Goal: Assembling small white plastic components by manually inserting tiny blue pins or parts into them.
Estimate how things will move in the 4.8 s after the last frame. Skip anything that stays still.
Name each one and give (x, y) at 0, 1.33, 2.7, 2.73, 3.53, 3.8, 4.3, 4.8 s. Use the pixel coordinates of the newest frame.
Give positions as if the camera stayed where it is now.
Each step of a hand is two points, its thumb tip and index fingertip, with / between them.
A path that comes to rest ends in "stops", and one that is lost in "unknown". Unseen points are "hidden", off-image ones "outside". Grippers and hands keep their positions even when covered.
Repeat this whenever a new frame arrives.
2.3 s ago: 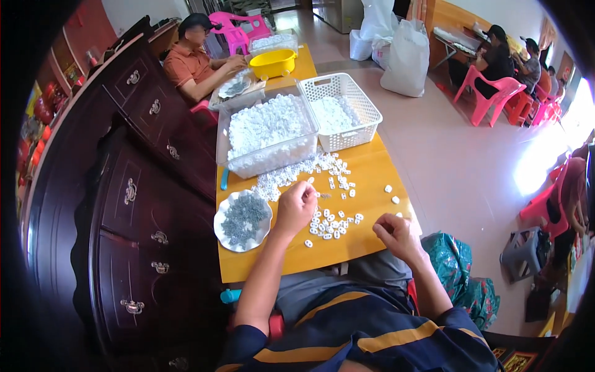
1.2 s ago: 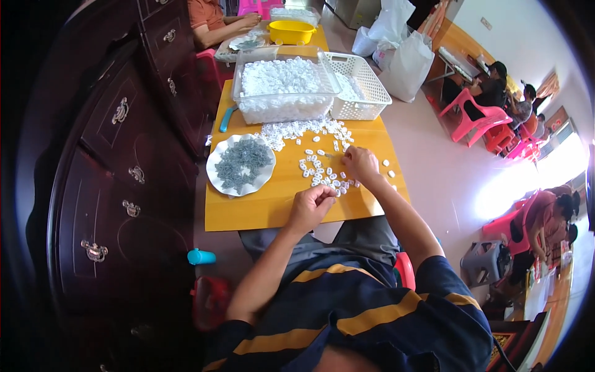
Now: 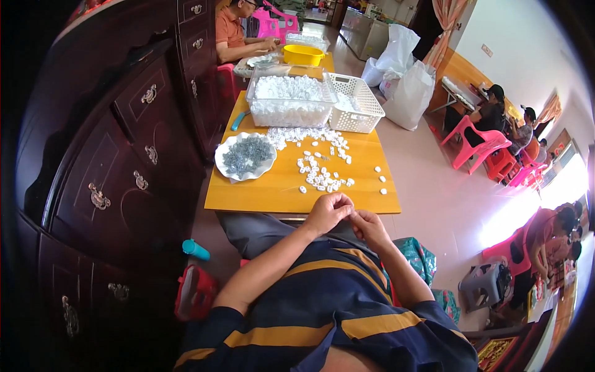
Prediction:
left hand: (352, 207)/(352, 207) (349, 204)/(348, 204) (342, 201)/(339, 201) stops
right hand: (352, 211)/(349, 223) (354, 203)/(352, 204) stops

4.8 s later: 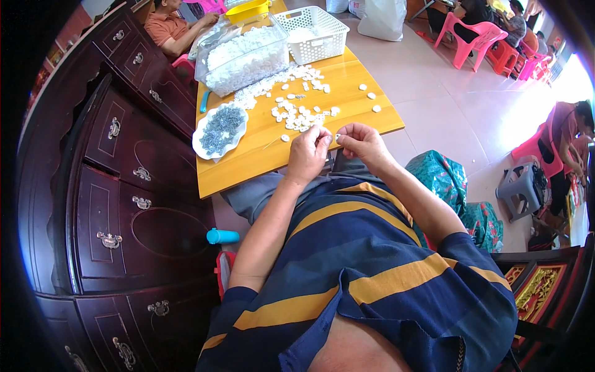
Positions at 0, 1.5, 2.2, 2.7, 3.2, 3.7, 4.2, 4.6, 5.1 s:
small white plastic cover: (284, 138) hidden hidden hidden hidden (314, 133) (319, 136) (314, 130) (312, 129)
left hand: (328, 137)/(327, 138) (316, 134)/(313, 132) (288, 136)/(284, 136) (289, 136)/(284, 138) (300, 129)/(298, 126) (315, 136)/(316, 129) (320, 140)/(320, 132) (311, 131)/(314, 127) (312, 131)/(314, 128)

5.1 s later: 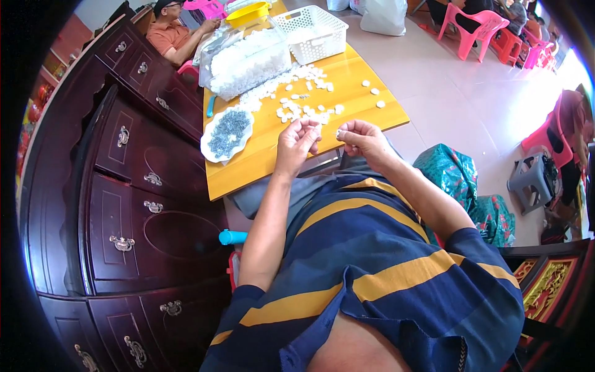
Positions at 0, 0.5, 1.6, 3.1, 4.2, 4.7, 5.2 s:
small white plastic housing: (339, 133) (338, 134) (335, 139) (332, 141) stops
small white plastic cover: (316, 128) (327, 132) (332, 138) (330, 141) stops
left hand: (316, 130)/(318, 127) (329, 139)/(327, 127) (334, 142)/(334, 133) (338, 146)/(336, 136) (332, 147)/(331, 136) (332, 147)/(330, 138) (338, 151)/(335, 138)
right hand: (339, 133)/(341, 132) (339, 133)/(340, 133) (338, 137)/(337, 137) (338, 138)/(331, 142) (334, 138)/(328, 145) stops

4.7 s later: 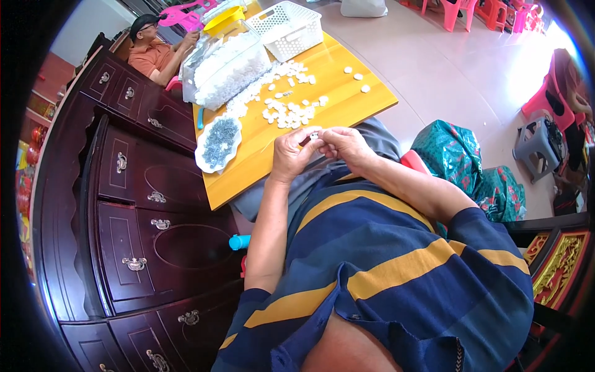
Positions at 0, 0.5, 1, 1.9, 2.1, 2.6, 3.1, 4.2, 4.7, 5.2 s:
small white plastic housing: (315, 136) (317, 137) (365, 101) hidden hidden hidden hidden (355, 96) stops
small white plastic cover: (314, 136) (316, 137) (365, 101) hidden hidden hidden hidden (355, 96) stops
left hand: (321, 141)/(318, 132) (327, 144)/(322, 131) (281, 130)/(282, 132) (286, 129)/(286, 130) unknown
right hand: (321, 133)/(317, 141) (323, 132)/(319, 141) (369, 95)/(373, 97) (295, 91)/(297, 90) (289, 96)/(293, 93) (294, 100)/(298, 95) (294, 100)/(299, 100) (303, 122)/(303, 119) (294, 122)/(294, 120) (300, 121)/(304, 120)

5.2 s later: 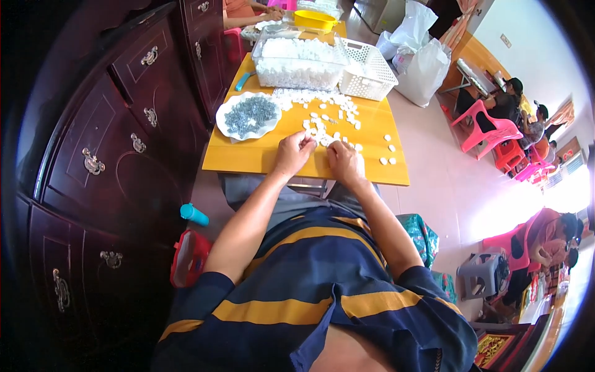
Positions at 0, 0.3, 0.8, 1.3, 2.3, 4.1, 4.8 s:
small white plastic housing: hidden (338, 158) (337, 160) (339, 158) (337, 159) (344, 171) (354, 163)
left hand: (314, 143)/(311, 144) (332, 154)/(329, 155) (334, 154)/(333, 155) (333, 156)/(334, 158) (332, 156)/(331, 159) (312, 150)/(309, 150) (362, 191)/(363, 188)
right hand: (329, 149)/(331, 150) (342, 157)/(337, 160) (340, 163)/(336, 160) (341, 161)/(339, 157) (338, 161)/(338, 159) (344, 172)/(342, 173) (357, 162)/(353, 163)

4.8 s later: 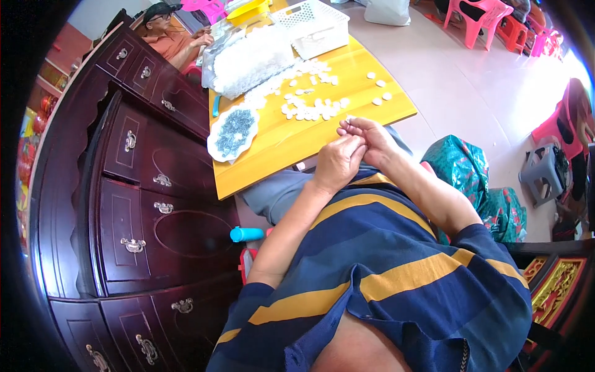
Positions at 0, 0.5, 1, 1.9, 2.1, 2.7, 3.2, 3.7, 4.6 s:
left hand: (364, 146)/(364, 143) (362, 148)/(362, 144) (361, 148)/(361, 145) (327, 125)/(325, 115) (332, 127)/(331, 118) (330, 126)/(329, 121) (324, 126)/(324, 119) (326, 128)/(327, 128) (330, 132)/(328, 124)

